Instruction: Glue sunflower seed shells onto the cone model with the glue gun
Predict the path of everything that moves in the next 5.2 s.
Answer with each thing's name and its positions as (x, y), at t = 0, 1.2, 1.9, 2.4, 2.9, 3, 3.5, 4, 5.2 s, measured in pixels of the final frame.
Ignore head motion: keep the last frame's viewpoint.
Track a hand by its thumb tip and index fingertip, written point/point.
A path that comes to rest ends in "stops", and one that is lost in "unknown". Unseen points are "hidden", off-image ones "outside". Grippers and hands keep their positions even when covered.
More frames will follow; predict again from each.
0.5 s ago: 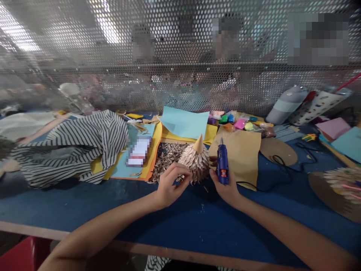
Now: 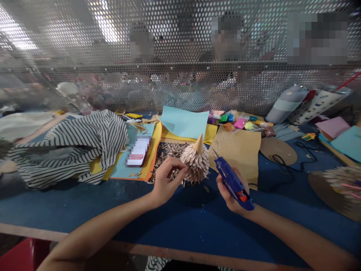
blue hot glue gun: (232, 181) (227, 185) (227, 187) (226, 187) (225, 187) (225, 187) (230, 185) (225, 169) (221, 167)
left hand: (185, 168)/(184, 170) (187, 166)/(184, 169) (188, 168)/(186, 171) (188, 167)/(186, 171) (186, 167)/(185, 171) (185, 166)/(186, 171) (185, 162)/(183, 168) (190, 168)/(196, 169) (195, 166)/(208, 162)
right hand: (217, 181)/(218, 178) (212, 181)/(217, 188) (212, 184)/(218, 192) (212, 183)/(219, 192) (212, 183)/(219, 193) (212, 183)/(219, 192) (213, 181)/(215, 183) (211, 170)/(217, 167) (210, 170)/(215, 167)

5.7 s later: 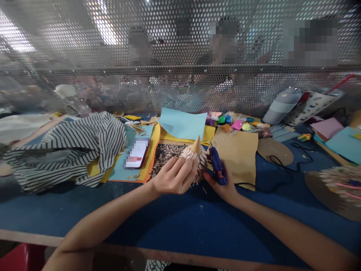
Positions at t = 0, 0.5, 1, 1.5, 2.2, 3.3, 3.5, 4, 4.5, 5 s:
left hand: (195, 166)/(199, 165) (188, 161)/(193, 155) (188, 164)/(194, 159) (188, 165)/(195, 161) (188, 162)/(195, 161) (191, 164)/(192, 156) (191, 163)/(192, 157) stops

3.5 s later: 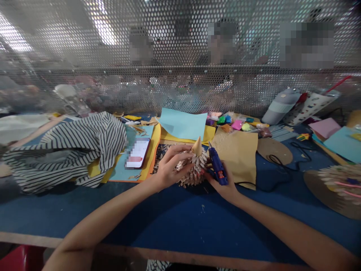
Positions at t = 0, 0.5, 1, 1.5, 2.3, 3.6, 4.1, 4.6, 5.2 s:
left hand: (192, 163)/(194, 157) (191, 161)/(194, 160) (192, 160)/(195, 158) (192, 160)/(194, 159) (193, 165)/(195, 155) (180, 155)/(182, 154) (174, 152)/(176, 154) stops

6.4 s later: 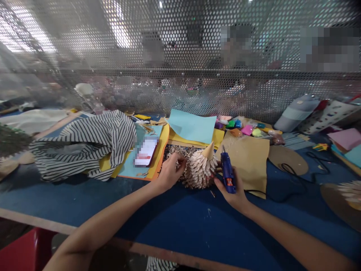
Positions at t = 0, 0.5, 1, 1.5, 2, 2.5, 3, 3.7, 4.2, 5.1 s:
blue hot glue gun: (227, 172) (246, 171) (249, 186) (240, 195) (238, 192) (237, 193) (235, 194) (233, 195) (235, 193) (238, 171)
sunflower seed shell: (187, 160) (188, 162) (194, 171) (197, 170) stops
left hand: (182, 161)/(183, 163) (184, 162)/(184, 165) (190, 172)/(194, 173) (188, 174)/(200, 169) (195, 171)/(194, 175) (195, 169)/(195, 173) (195, 170)/(195, 175) (195, 169)/(195, 175) (196, 169)/(194, 175) (195, 172)/(197, 176)
right hand: (214, 177)/(219, 168) (229, 175)/(228, 173) (227, 183)/(228, 182) (225, 189)/(225, 188) (222, 187)/(226, 193) (221, 186)/(228, 198) (220, 188)/(227, 200) (218, 189)/(226, 200) (219, 188)/(226, 198) (219, 172)/(226, 167)

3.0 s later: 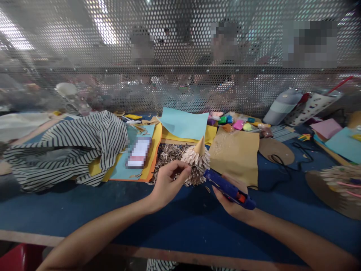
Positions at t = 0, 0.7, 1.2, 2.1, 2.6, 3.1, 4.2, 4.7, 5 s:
blue hot glue gun: (228, 188) (227, 189) (228, 188) (231, 165) (219, 165) (220, 166) (219, 170) stops
left hand: (189, 168)/(189, 173) (188, 167)/(189, 173) (189, 167)/(188, 173) (188, 170)/(191, 174) (197, 167)/(204, 165) (198, 163)/(199, 167) (197, 164)/(200, 165) stops
right hand: (214, 184)/(221, 195) (212, 185)/(220, 195) (213, 183)/(220, 193) (213, 168)/(219, 162) (206, 172)/(209, 160) (205, 173)/(210, 160) (204, 175)/(211, 162) stops

